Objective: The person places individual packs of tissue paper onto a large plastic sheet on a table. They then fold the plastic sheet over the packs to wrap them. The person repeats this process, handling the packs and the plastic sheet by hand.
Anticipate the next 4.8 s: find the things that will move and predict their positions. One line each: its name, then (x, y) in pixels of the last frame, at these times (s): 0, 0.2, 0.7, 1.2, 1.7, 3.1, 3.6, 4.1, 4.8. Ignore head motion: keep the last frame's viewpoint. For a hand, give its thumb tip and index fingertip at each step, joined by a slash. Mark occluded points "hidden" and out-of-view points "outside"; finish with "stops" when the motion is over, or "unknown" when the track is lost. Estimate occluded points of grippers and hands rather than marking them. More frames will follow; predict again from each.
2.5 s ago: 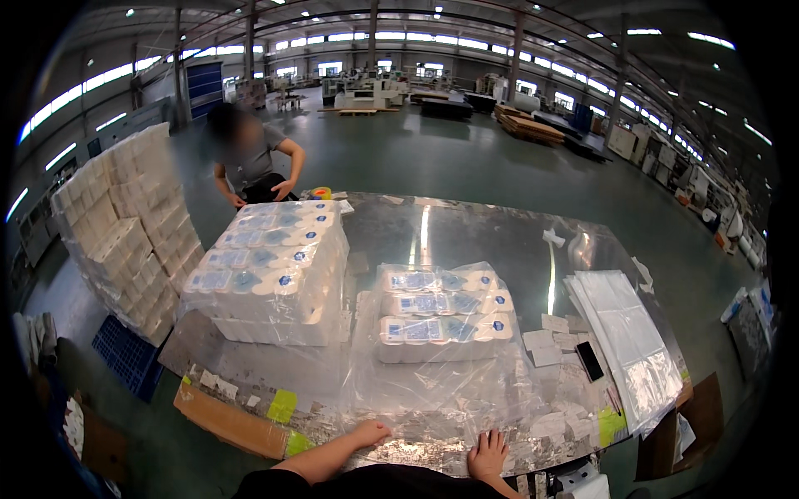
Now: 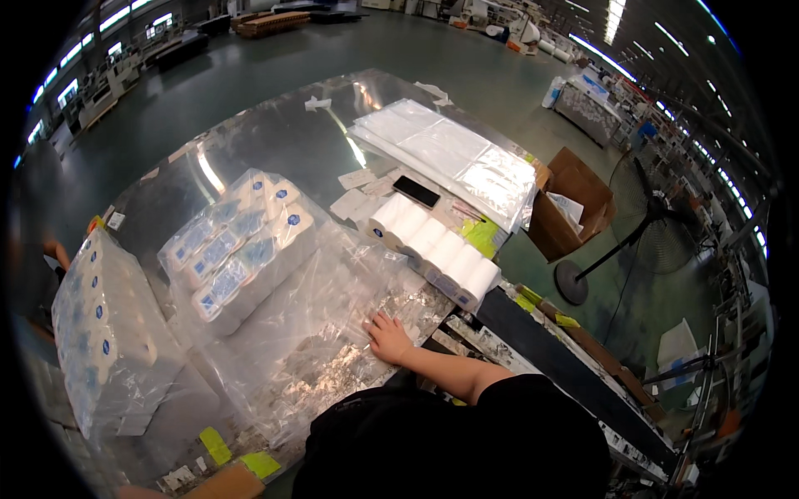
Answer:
large clear plastic bag: (285, 299) (285, 299) (285, 299) (285, 299) (285, 299) (250, 304) (271, 300) (278, 296) (282, 292)
white and blue tissue pack: (433, 252) (433, 252) (431, 253) (410, 260) (407, 324) (352, 297) (281, 281) stops
right hand: (375, 340)/(368, 322) (400, 322)/(395, 306) (499, 286)/(505, 271) (438, 324)/(440, 324) (432, 345)/(426, 339) (366, 331)/(343, 332) (362, 297)/(350, 295) (367, 292)/(366, 299) (400, 324)/(402, 309)

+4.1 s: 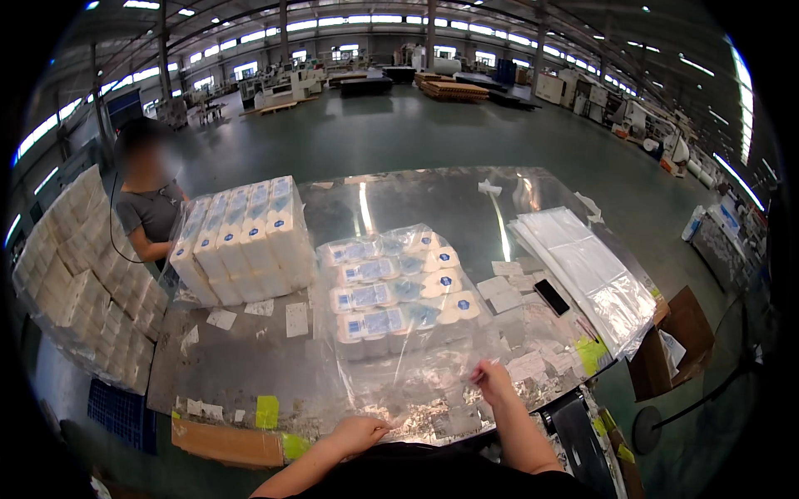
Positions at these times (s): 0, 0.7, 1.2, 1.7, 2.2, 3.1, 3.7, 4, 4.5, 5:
left hand: (387, 432)/(387, 428) (398, 397)/(395, 364) (379, 330)/(364, 308) (375, 332)/(360, 309) unknown
right hand: (481, 363)/(477, 368) (490, 404)/(498, 393) (482, 404)/(493, 393) stops

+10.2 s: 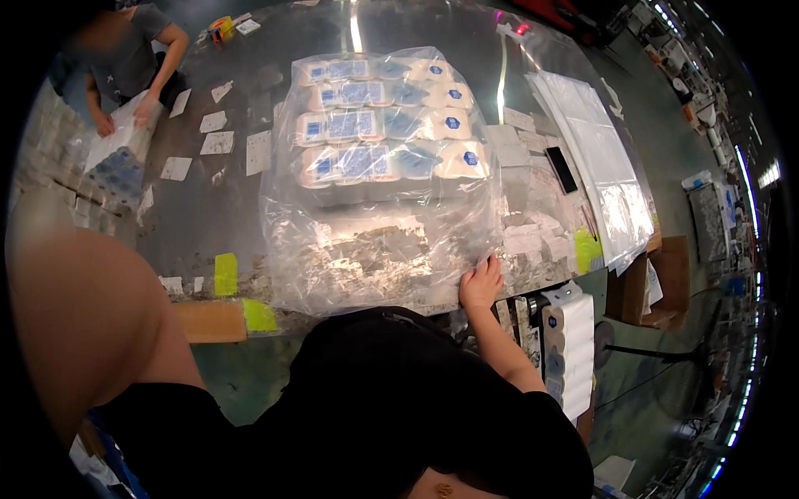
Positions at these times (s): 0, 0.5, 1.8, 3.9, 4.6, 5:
large clear plastic bag: (385, 185) (385, 185) (385, 185) (405, 186) (344, 205) (339, 173)
white and blue tissue pack: (393, 163) (393, 163) (393, 163) (393, 163) (358, 215) (342, 177)
white and blue tissue pack: (569, 349) (620, 302) (528, 274) (411, 203) (361, 266) (347, 224)
right hand: (471, 271)/(483, 257) (535, 278)/(548, 265) (477, 342)/(472, 341) (531, 246)/(561, 242) (415, 291)/(410, 286) (411, 243)/(414, 240)

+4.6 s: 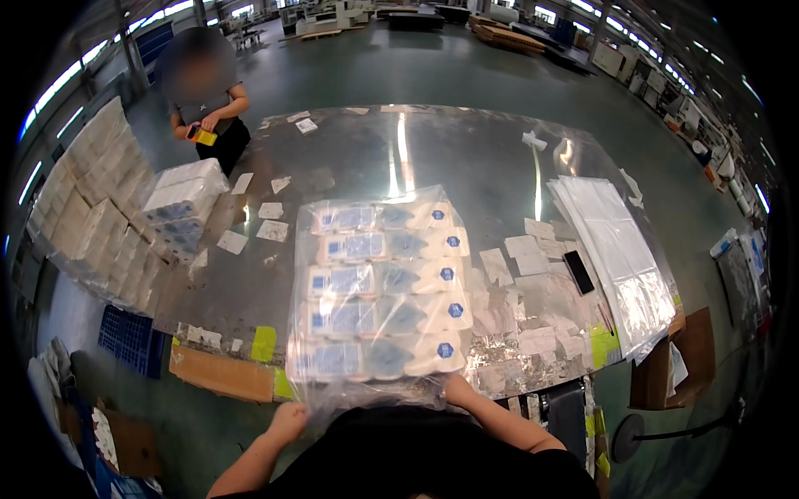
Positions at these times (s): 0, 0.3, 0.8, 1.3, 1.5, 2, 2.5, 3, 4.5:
large clear plastic bag: (378, 306) (377, 276) (388, 268) (386, 285) (388, 288) (391, 298) (384, 289) (371, 286) (377, 266)
white and blue tissue pack: (388, 314) (377, 280) (381, 263) stops
white and blue tissue pack: (386, 357) (377, 319) (373, 301) stops
white and blue tissue pack: hidden (563, 462) (563, 462) (563, 462) (563, 462) (577, 363) (551, 335) (521, 341) (393, 392)
left hand: (307, 411)/(306, 416) (340, 358)/(336, 361) (308, 341)/(307, 339) (268, 366)/(263, 369) (286, 395)/(281, 397) (341, 405)/(337, 400) (356, 410)/(356, 402) (357, 398)/(358, 387) (319, 283)/(315, 282)
right hand: (434, 386)/(430, 382) (435, 344)/(439, 342) (498, 351)/(500, 350) (516, 359)/(519, 360) (530, 371)/(531, 370) (572, 412)/(581, 406) (536, 376)/(545, 373) (505, 389)/(504, 392) (458, 352)/(447, 342)

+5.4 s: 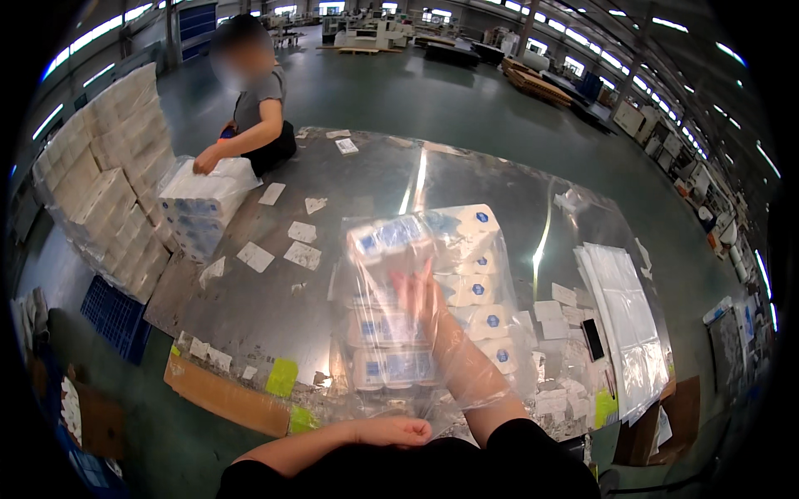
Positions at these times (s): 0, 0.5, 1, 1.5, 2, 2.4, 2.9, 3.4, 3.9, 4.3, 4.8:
white and blue tissue pack: hidden hidden hidden hidden hidden hidden hidden (619, 423) (639, 428) (581, 443) (604, 480)
left hand: (425, 440)/(419, 442) (400, 422)/(393, 421) (405, 337)/(400, 334) (396, 324)/(390, 323) stops
right hand: (418, 267)/(414, 258) (511, 352)/(527, 330) (482, 430)/(497, 416) (480, 428)/(493, 415) (484, 425)/(493, 414) (484, 426)/(494, 414) (552, 454)/(564, 445) (556, 463)/(567, 461) (527, 438)/(534, 433) (478, 479)/(484, 472) (505, 456)/(502, 441)

